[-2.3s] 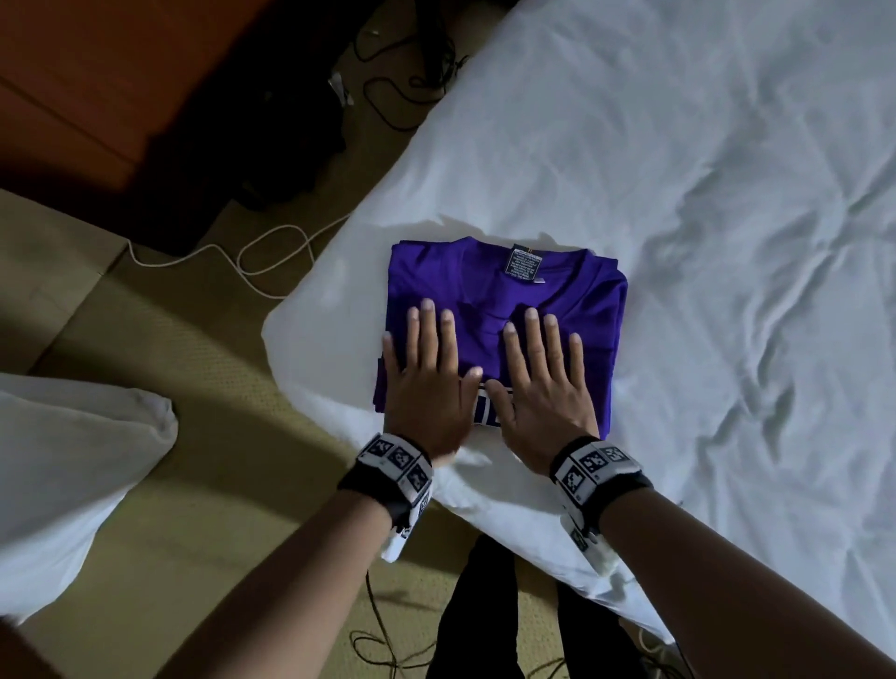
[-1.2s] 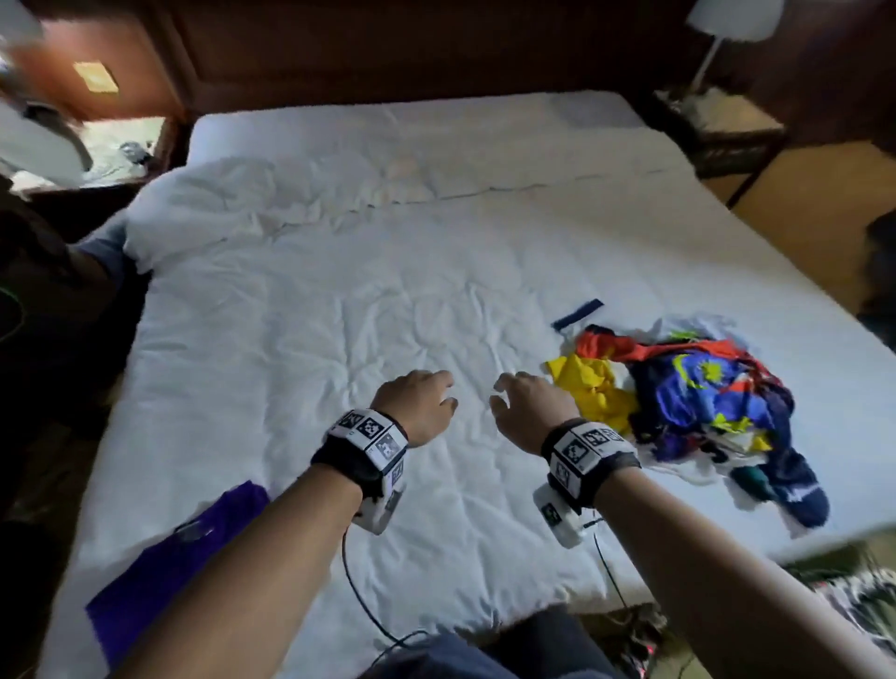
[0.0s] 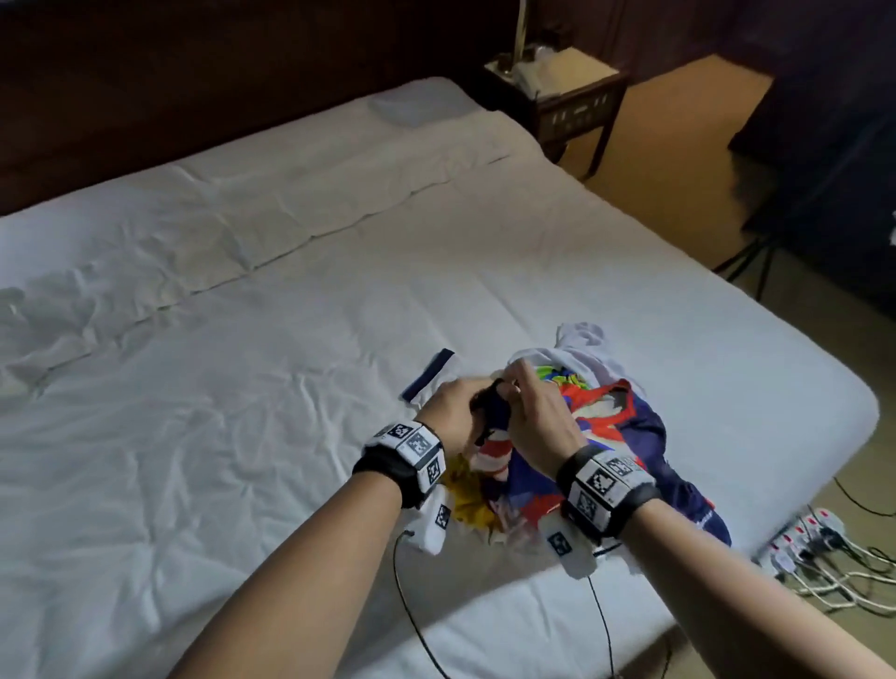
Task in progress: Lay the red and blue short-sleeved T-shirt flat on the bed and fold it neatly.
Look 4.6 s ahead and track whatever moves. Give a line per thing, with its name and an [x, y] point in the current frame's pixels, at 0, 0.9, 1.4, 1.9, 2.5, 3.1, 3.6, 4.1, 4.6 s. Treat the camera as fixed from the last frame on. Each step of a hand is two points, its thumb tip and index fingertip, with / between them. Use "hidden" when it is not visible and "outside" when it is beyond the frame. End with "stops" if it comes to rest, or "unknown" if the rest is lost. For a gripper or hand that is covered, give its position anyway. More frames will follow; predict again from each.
red and blue T-shirt: [560, 451] outside outside outside outside outside outside outside outside
left hand: [485, 411]/[500, 409] outside outside outside outside outside/[15, 619] outside outside outside
right hand: [508, 390]/[509, 391] [76, 338]/[103, 368] [63, 417]/[87, 379] [32, 522]/[66, 565] outside/[52, 559] [24, 613]/outside [231, 405]/[214, 398] [126, 581]/[93, 627] outside

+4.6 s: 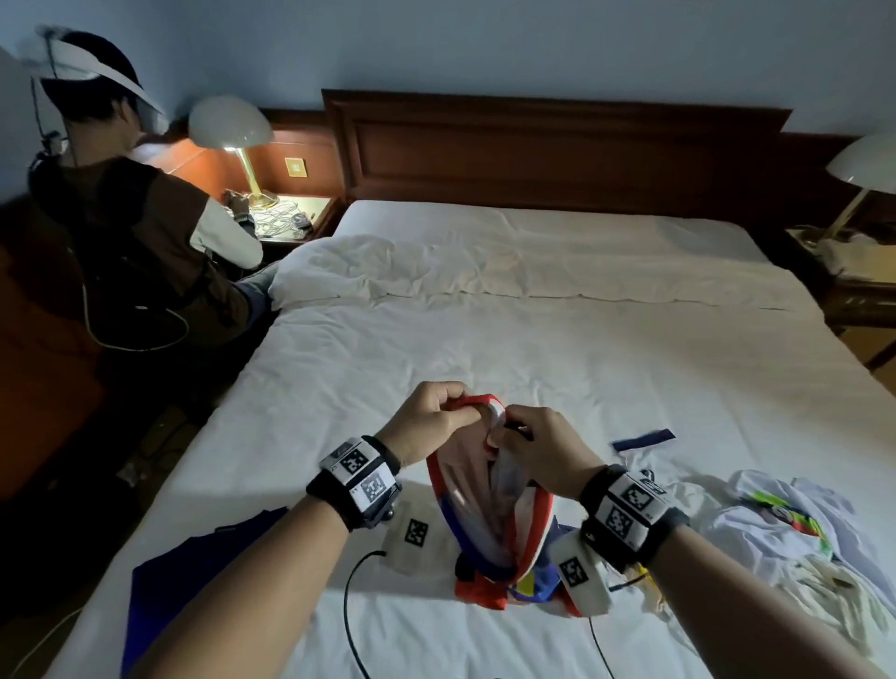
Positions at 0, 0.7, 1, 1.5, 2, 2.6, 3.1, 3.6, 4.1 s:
red and blue T-shirt: [493, 515] [499, 522] [513, 489] [527, 334] [503, 389] [476, 500] [475, 504] [472, 515] [472, 518]
left hand: [483, 413]/[480, 420] [403, 446]/[410, 457] [440, 371]/[442, 372] [481, 173]/[496, 172] [416, 381]/[428, 372] [304, 668]/[311, 639] [354, 584]/[340, 598] [327, 612]/[321, 614] [375, 598]/[358, 577]
right hand: [500, 432]/[497, 444] [571, 460]/[564, 463] [594, 373]/[585, 370] [620, 174]/[614, 159] [633, 379]/[626, 365] [643, 669]/[641, 641] [592, 596]/[610, 615] [605, 615]/[620, 632] [562, 604]/[590, 582]

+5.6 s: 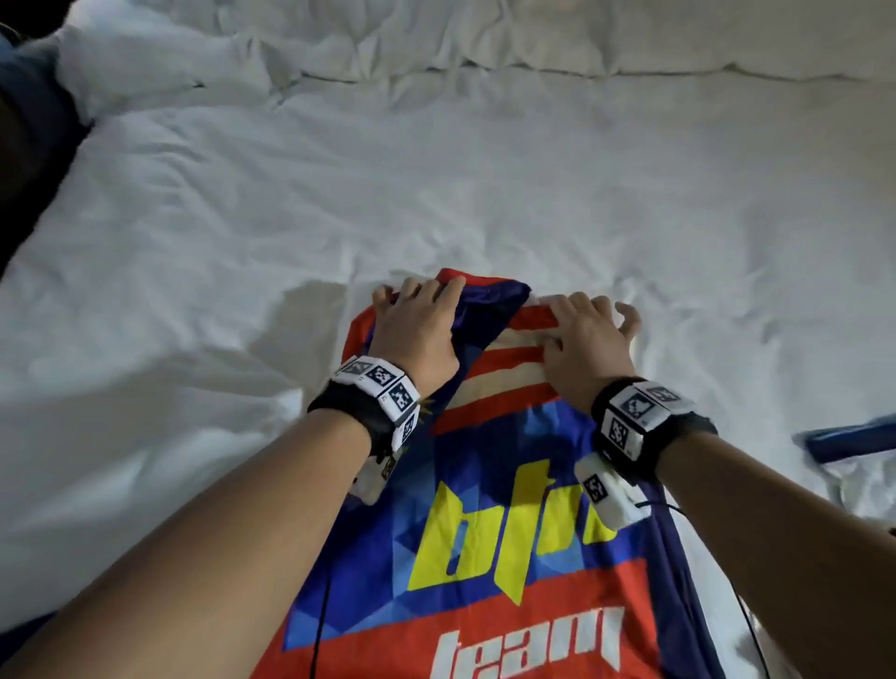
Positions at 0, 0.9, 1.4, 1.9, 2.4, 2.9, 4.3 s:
red and blue T-shirt: [483, 567] [486, 564] [507, 576] [505, 581] [499, 577] [526, 565] [480, 579]
left hand: [451, 333]/[458, 278] [486, 290]/[484, 302] [583, 320]/[602, 307] [560, 292]/[551, 292] [662, 351]/[674, 335] [660, 308]/[654, 306] [395, 314]/[380, 329]
right hand: [556, 342]/[539, 308] [528, 299]/[548, 297] [630, 336]/[625, 317] [765, 363]/[817, 400] [846, 429]/[811, 406] outside [446, 389]/[478, 341]

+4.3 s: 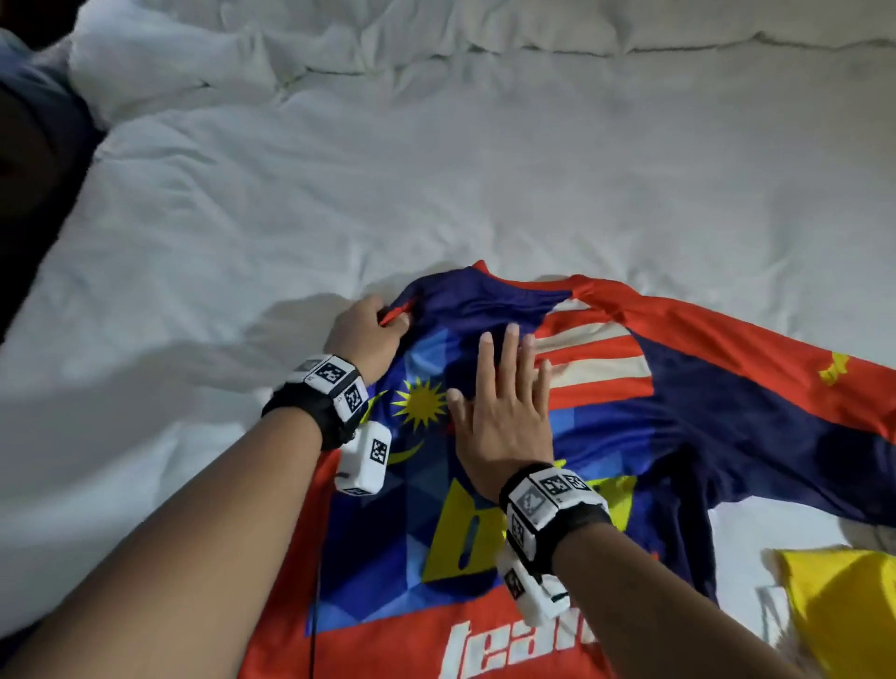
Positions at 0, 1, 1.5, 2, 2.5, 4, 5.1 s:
red and blue T-shirt: [490, 574] [508, 573] [502, 577] [502, 580] [507, 577] [502, 564] [495, 560]
left hand: [404, 313]/[390, 328] [415, 353]/[405, 302] [281, 272]/[278, 289] [266, 339]/[276, 340] [219, 378]/[207, 386] [428, 239]/[425, 254] [281, 418]/[274, 425]
right hand: [455, 389]/[487, 340] [505, 326]/[493, 278] [461, 367]/[489, 320] [456, 367]/[488, 323] [456, 311]/[471, 296] [604, 257]/[606, 256] [727, 471]/[745, 485]

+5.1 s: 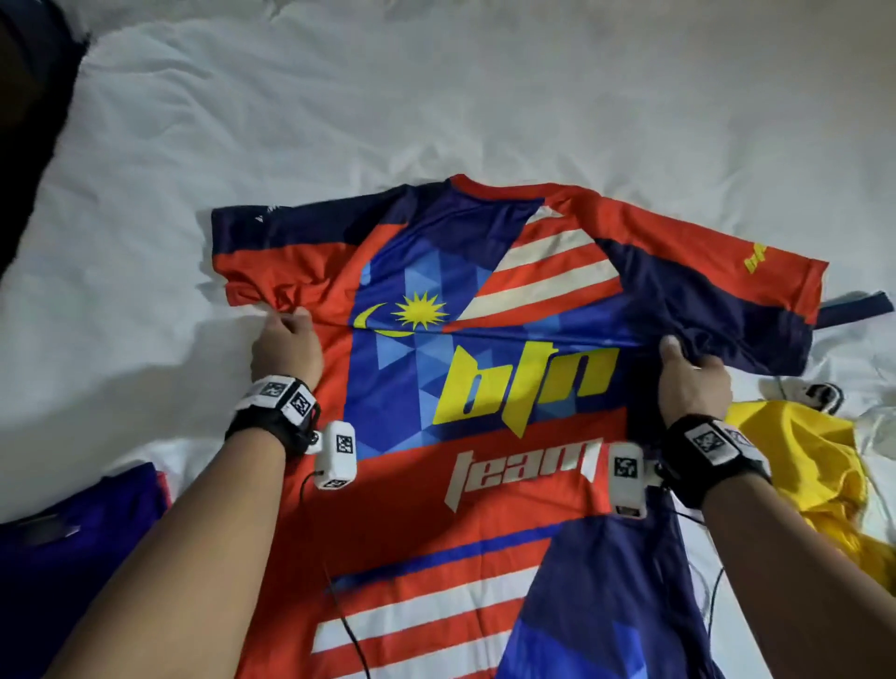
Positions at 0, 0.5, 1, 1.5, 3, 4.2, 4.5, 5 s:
red and blue T-shirt: [483, 434] [489, 447] [482, 449] [478, 480] [482, 470] [482, 470] [482, 470] [480, 444]
left hand: [297, 315]/[288, 326] [291, 398]/[286, 407] [297, 582]/[287, 594] [236, 619]/[233, 642] [324, 612]/[294, 558] [396, 373]/[361, 328] [384, 348]/[365, 317] [252, 273]/[253, 284]
right hand: [672, 346]/[686, 361] [666, 425]/[674, 439] [649, 598]/[661, 621] [689, 650]/outside [595, 651]/[633, 596] [534, 389]/[579, 355] [469, 357]/[512, 320] [356, 320]/[383, 280]

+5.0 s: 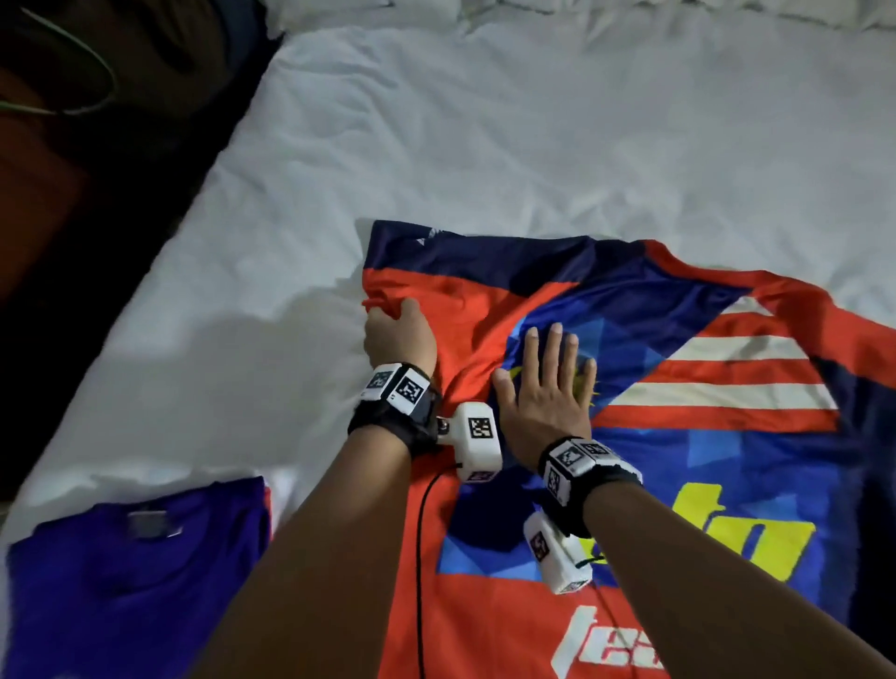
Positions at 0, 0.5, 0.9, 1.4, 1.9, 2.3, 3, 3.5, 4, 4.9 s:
red and blue T-shirt: [644, 567] [633, 561] [631, 555] [630, 547] [634, 543] [631, 538] [638, 586] [638, 586] [657, 627] [620, 575]
left hand: [407, 297]/[398, 306] [365, 324]/[365, 323] [348, 273]/[345, 251] [407, 215]/[417, 217] [371, 280]/[336, 294] [365, 274]/[342, 267] [517, 327]/[502, 279] [671, 612]/[674, 541] [677, 603]/[678, 535] [676, 598]/[678, 532]
right hand: [502, 369]/[537, 330] [502, 372]/[535, 332] [531, 325]/[540, 324] [638, 249]/[629, 242] [546, 297]/[583, 254] [531, 335]/[586, 302] [603, 483]/[637, 432] outside outside outside

